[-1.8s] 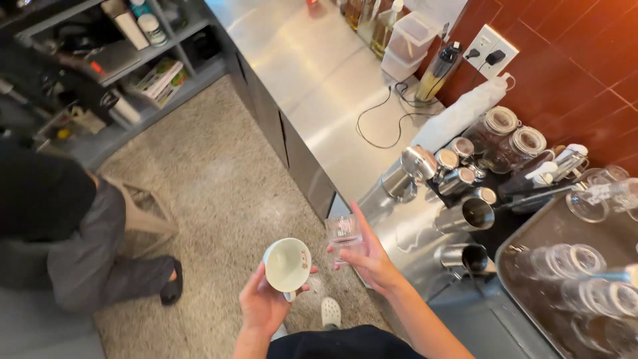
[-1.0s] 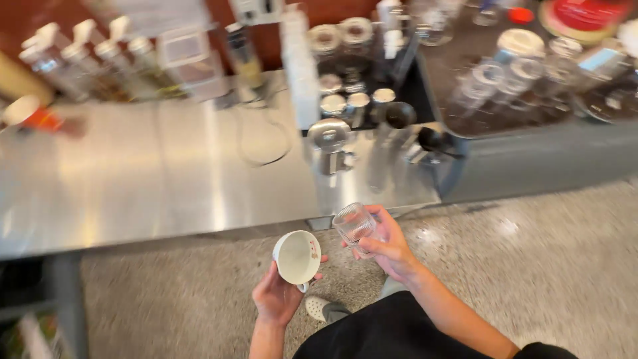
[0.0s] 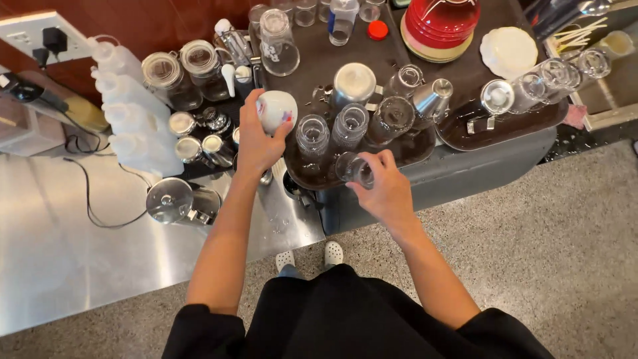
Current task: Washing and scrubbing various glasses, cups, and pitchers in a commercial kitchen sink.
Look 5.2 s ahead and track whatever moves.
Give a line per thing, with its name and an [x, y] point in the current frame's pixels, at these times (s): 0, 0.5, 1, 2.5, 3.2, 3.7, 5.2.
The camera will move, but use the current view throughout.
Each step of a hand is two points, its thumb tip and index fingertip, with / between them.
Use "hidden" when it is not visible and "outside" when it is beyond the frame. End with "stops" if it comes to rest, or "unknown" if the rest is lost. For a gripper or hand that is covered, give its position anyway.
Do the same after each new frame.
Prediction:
white ceramic cup: [276, 112] [302, 104] [296, 111] [449, 105] hidden hidden hidden
small ribbed clear glass: [355, 170] [348, 169] [339, 164] [414, 110] [414, 110] [414, 110] hidden
left hand: [289, 125]/[261, 90] [311, 124]/[297, 82] [299, 133]/[296, 84] [425, 336]/[415, 330] [573, 293]/[559, 287] [636, 272]/[624, 266] outside
right hand: [349, 185]/[360, 155] [339, 184]/[352, 154] [323, 179]/[344, 149] [407, 290]/[410, 296] [553, 268]/[554, 272] [632, 253]/[632, 259] outside

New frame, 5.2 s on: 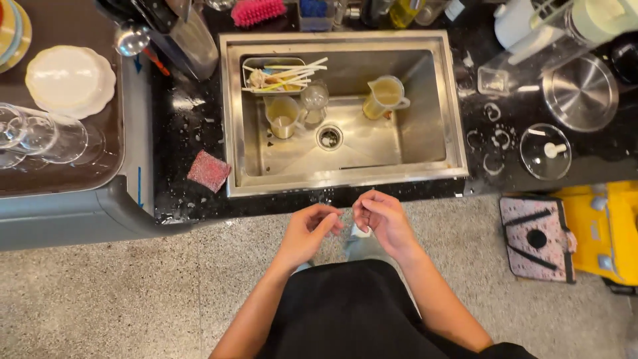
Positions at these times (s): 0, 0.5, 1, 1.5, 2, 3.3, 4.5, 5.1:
large yellow-stained plastic pitcher: [384, 98] [384, 98] [384, 100] [375, 116] [378, 141] [389, 137] [427, 127] [313, 159]
red scouring sponge: [208, 171] [208, 171] [208, 171] [208, 171] [208, 171] [208, 171] [208, 171] [213, 158]
left hand: [334, 218]/[340, 214] [400, 175]/[402, 172] [382, 183]/[383, 179] [380, 187]/[380, 184] [364, 181]/[366, 177] [351, 197]/[352, 193] [411, 163]/[367, 141] [235, 166]/[220, 152]
right hand: [368, 199]/[361, 205] [407, 126]/[410, 114] [388, 115]/[399, 100] [380, 127]/[383, 128] [386, 138]/[386, 137] [348, 133]/[355, 124] [430, 173]/[402, 128] [334, 177]/[323, 159]

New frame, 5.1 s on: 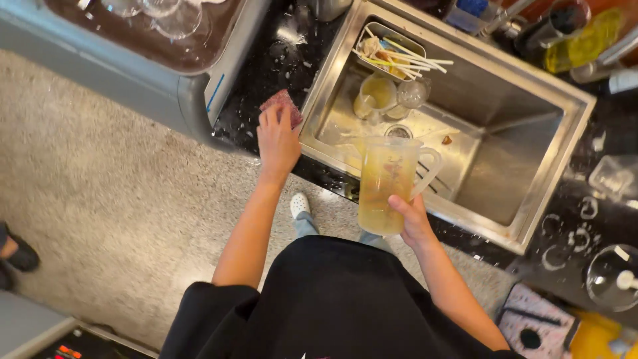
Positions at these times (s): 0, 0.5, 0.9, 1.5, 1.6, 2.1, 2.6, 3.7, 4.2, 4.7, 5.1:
large yellow-stained plastic pitcher: [388, 184] [530, 223] outside outside stops
red scouring sponge: [281, 108] [332, 146] [482, 214] [510, 222] [512, 219] [483, 155] [484, 133] [438, 155] [438, 159] [448, 160] [453, 157]
yellow dish soap bottle: [588, 40] [588, 40] [588, 40] [588, 40] [588, 40] [588, 40] [604, 1] [550, 180] [570, 164] [575, 165] [570, 156]
left hand: [299, 130]/[292, 110] [339, 145]/[336, 147] [467, 194]/[486, 196] [500, 206]/[511, 208] [502, 204]/[514, 207] [474, 137]/[490, 140] [471, 115]/[491, 114] [416, 133]/[437, 126] [422, 134]/[443, 132] [432, 135]/[454, 134] [439, 132]/[465, 128]
right hand: [391, 199]/[388, 170] [439, 221]/[484, 220] [541, 256]/[601, 273] [529, 307]/[573, 321] [535, 305]/[565, 316] [590, 103]/[615, 96] outside [524, 178]/[524, 166] [513, 165]/[503, 155] [515, 168]/[503, 156] [535, 156]/[542, 139]

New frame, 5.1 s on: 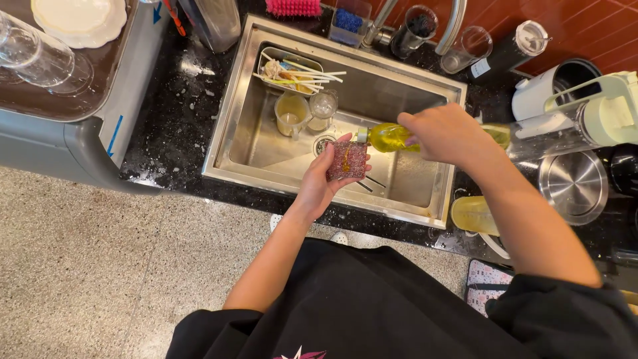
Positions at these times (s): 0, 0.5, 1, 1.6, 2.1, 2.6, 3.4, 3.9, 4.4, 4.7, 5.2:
large yellow-stained plastic pitcher: [480, 216] [480, 216] [480, 216] [480, 216] [480, 216] [480, 216] [498, 217] [492, 213] [475, 206] [513, 211] [532, 229]
red scouring sponge: [347, 161] [344, 144] [367, 121] [357, 148] [370, 163] [413, 184] [518, 252] hidden hidden hidden [550, 269]
yellow dish soap bottle: [434, 138] [448, 100] [453, 34] [442, 25] [458, 56] stops
left hand: [328, 142]/[353, 134] [350, 152]/[357, 135] [370, 128]/[379, 115] [356, 142]/[367, 141] [377, 162]/[381, 161] [418, 197]/[421, 189] [500, 259]/[514, 240] [498, 234]/[498, 232] [487, 210]/[490, 212] [491, 229]/[493, 225] [532, 265]/[561, 252]
right hand: [414, 145]/[413, 130] [457, 97]/[464, 91] [460, 30]/[465, 31] [446, 20]/[458, 23] [429, 91]/[454, 78] [481, 244]/[508, 255] [485, 242]/[486, 243] [498, 242]/[496, 238] [488, 236]/[488, 231] [517, 244]/[555, 231] [518, 236]/[560, 230]

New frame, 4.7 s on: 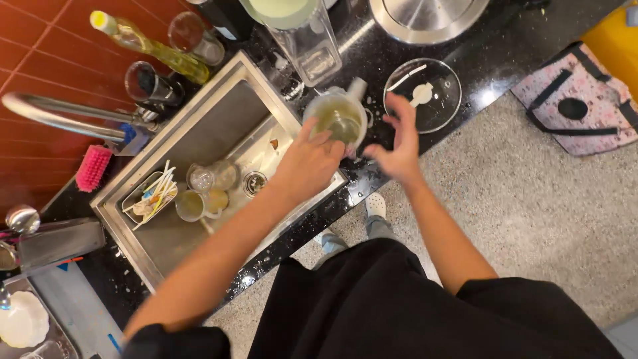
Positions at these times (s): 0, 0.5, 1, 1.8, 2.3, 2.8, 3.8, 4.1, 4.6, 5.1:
large yellow-stained plastic pitcher: [336, 121] [330, 146] [283, 208] [246, 195] [194, 237] outside outside outside outside outside
red scouring sponge: hidden [360, 177] [304, 212] hidden hidden hidden outside outside hidden hidden
left hand: [331, 159]/[331, 152] [347, 186]/[351, 156] [279, 203]/[305, 182] [318, 242]/[315, 178] [288, 231]/[276, 180] [280, 305]/[225, 286] outside outside [432, 341]/[415, 331] outside/[379, 341]
right hand: [359, 149]/[379, 99] [331, 161]/[356, 116] [333, 203]/[309, 150] [300, 160]/[282, 145] [265, 209]/[248, 208] [214, 273]/[208, 260] outside outside/[255, 350] [417, 283]/[370, 260] [383, 331]/[327, 318]

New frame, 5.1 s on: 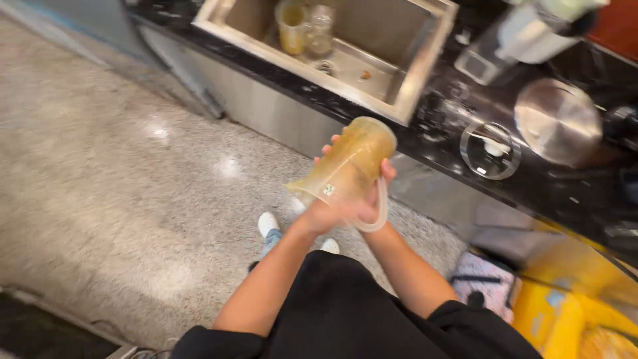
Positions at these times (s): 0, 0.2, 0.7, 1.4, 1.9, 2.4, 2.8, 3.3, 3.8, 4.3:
large yellow-stained plastic pitcher: [349, 167] [296, 164] [259, 107] [235, 68] [232, 65] [210, 54] [230, 95] [206, 76] [192, 51] [207, 22]
red scouring sponge: hidden hidden [188, 112] hidden hidden outside [117, 6] [119, 1] [145, 18] [169, 34]
left hand: [386, 235]/[378, 165] [315, 205]/[325, 164] [191, 124]/[177, 128] [233, 87]/[235, 61] [220, 39]/[217, 41] outside [113, 10]/outside [115, 13]/[114, 3] [175, 39]/outside [175, 55]/[169, 25]
right hand: [391, 160]/[349, 133] [326, 142]/[287, 133] [278, 95]/[272, 84] [248, 51]/[243, 43] [277, 59]/[267, 77] [232, 61]/[222, 69] [236, 91]/[229, 96] [226, 50]/[239, 67] [220, 33]/[229, 49] [254, 12]/[247, 33]

